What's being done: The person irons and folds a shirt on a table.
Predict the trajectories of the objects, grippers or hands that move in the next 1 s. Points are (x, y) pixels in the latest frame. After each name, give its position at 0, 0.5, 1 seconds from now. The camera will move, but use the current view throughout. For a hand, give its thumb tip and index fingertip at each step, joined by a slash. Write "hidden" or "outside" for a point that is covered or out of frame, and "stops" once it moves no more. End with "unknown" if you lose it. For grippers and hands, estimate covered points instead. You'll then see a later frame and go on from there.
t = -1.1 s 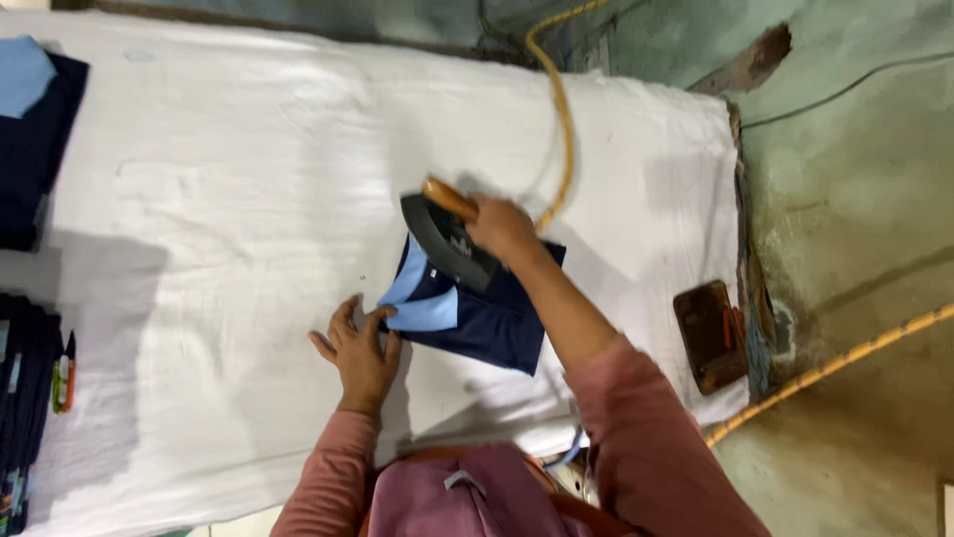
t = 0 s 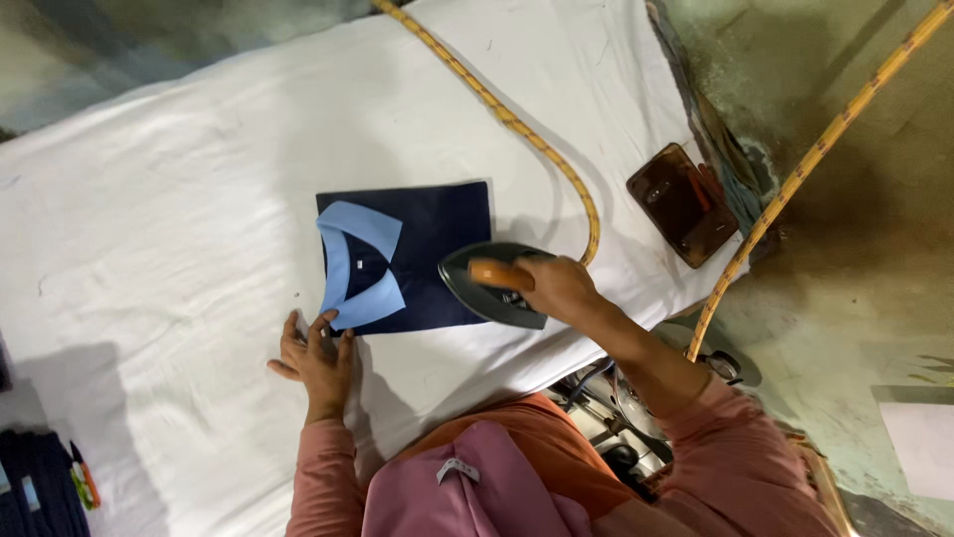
black iron with wooden handle: (499, 282) (528, 200) (660, 201)
left hand: (350, 331)/(331, 315) (343, 348)/(322, 322) (313, 321)/(295, 308)
right hand: (525, 286)/(513, 268) (546, 197)/(538, 170) (665, 198)/(736, 153)

